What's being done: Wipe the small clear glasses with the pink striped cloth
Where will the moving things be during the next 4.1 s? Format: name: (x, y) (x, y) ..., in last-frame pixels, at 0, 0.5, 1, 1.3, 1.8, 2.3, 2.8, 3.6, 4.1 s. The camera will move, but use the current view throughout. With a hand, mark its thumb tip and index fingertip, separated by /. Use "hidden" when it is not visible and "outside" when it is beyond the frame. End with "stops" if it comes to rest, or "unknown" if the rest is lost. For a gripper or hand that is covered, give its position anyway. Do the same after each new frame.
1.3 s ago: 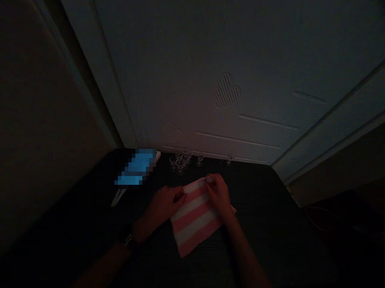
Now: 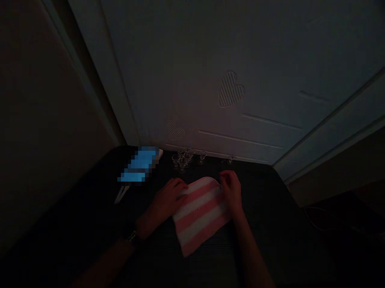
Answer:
pink striped cloth: (200, 212) (200, 210) (200, 210) (198, 211) (194, 222) (190, 207) (193, 209) (193, 212) (194, 209)
small clear glass: (222, 178) (219, 180) (215, 181) (212, 183) (202, 191) (209, 183) (213, 181) (201, 187) (211, 181)
right hand: (223, 179)/(220, 175) (222, 180)/(217, 176) (214, 182)/(210, 178) (210, 185)/(207, 181) (204, 189)/(198, 187) (208, 183)/(207, 179) (215, 183)/(211, 177) (200, 189)/(198, 190) (211, 183)/(209, 184)

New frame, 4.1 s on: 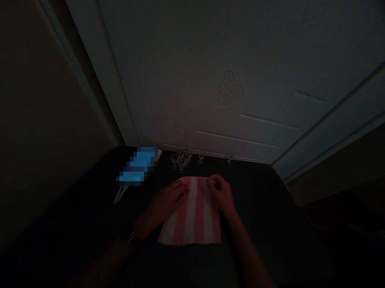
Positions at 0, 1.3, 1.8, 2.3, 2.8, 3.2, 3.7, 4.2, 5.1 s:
small clear glass: (210, 182) (206, 187) (194, 194) (192, 192) (195, 196) (193, 191) (192, 193) (192, 193) (193, 189)
left hand: (185, 196)/(191, 195) (185, 196)/(190, 195) (189, 203)/(195, 192) (188, 197)/(191, 191) (189, 198)/(193, 195) (188, 199)/(194, 192) (186, 196)/(191, 191) (187, 197)/(192, 192) (189, 195)/(193, 184)
right hand: (209, 184)/(208, 186) (204, 187)/(203, 189) (197, 193)/(196, 194) (204, 190)/(202, 182) (212, 185)/(210, 182) (201, 188)/(196, 192) (199, 192)/(195, 189) (199, 191)/(196, 190) (205, 187)/(201, 185)

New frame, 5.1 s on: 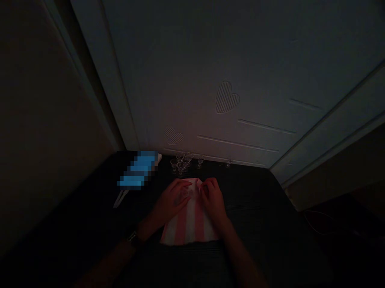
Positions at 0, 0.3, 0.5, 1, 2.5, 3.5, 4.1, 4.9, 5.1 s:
small clear glass: (192, 191) (192, 191) (193, 192) (194, 190) (216, 181) (192, 197) (191, 193) stops
left hand: (189, 196)/(193, 186) (190, 198)/(193, 186) (189, 197)/(196, 183) (187, 199)/(198, 184) (188, 200)/(194, 188) (188, 199)/(194, 191) (188, 200)/(193, 195) (185, 197)/(188, 195) (184, 194)/(186, 192)
right hand: (204, 188)/(201, 187) (195, 198)/(193, 190) (198, 196)/(196, 188) (199, 196)/(196, 188) (212, 184)/(211, 184) (195, 198)/(191, 196) (193, 198)/(194, 188) (196, 197)/(196, 190) (198, 199)/(196, 192)

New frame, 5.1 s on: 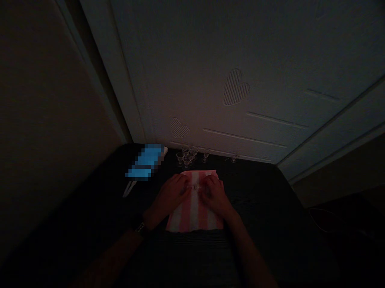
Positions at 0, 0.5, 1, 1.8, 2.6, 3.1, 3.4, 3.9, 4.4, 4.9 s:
small clear glass: (195, 187) (196, 187) (196, 185) (197, 187) (197, 187) (197, 187) (198, 186) (197, 186) (198, 187) (208, 180)
right hand: (203, 191)/(202, 184) (201, 191)/(202, 185) (203, 190)/(197, 183) (205, 187)/(202, 185) (203, 189)/(202, 185) (204, 189)/(200, 183) (206, 186)/(201, 184) (203, 189)/(200, 186) (202, 190)/(200, 187) (209, 181)/(207, 181)

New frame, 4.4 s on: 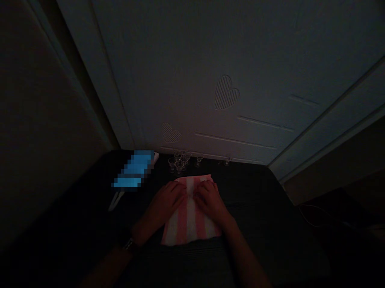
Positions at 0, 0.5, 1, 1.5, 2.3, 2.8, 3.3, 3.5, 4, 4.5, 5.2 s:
small clear glass: (191, 194) (202, 186) (203, 187) (204, 186) (203, 189) (201, 188) (196, 192) (194, 194) (195, 193) (197, 195) (192, 221)
left hand: (185, 195)/(188, 192) (178, 192)/(181, 184) (182, 195)/(187, 190) (188, 203)/(192, 195) (188, 201)/(191, 199) (179, 192)/(183, 190) stops
right hand: (196, 197)/(194, 194) (203, 187)/(201, 187) (203, 191)/(200, 190) (205, 187)/(206, 188) (207, 186)/(207, 190) (206, 188)/(204, 186) (200, 190)/(202, 190) (197, 193)/(200, 193) (200, 191)/(204, 193) (199, 191)/(203, 194) (192, 222)/(196, 221)

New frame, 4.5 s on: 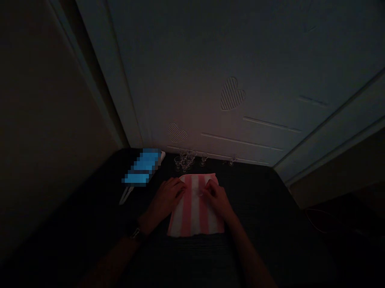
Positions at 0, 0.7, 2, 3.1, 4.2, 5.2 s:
small clear glass: (202, 192) (197, 216) (188, 234) (201, 192) (199, 192) (196, 188)
right hand: (204, 188)/(207, 192) (197, 218)/(201, 217) (191, 229)/(193, 223) (206, 189)/(205, 187) (197, 194)/(197, 195) (199, 198)/(195, 189)

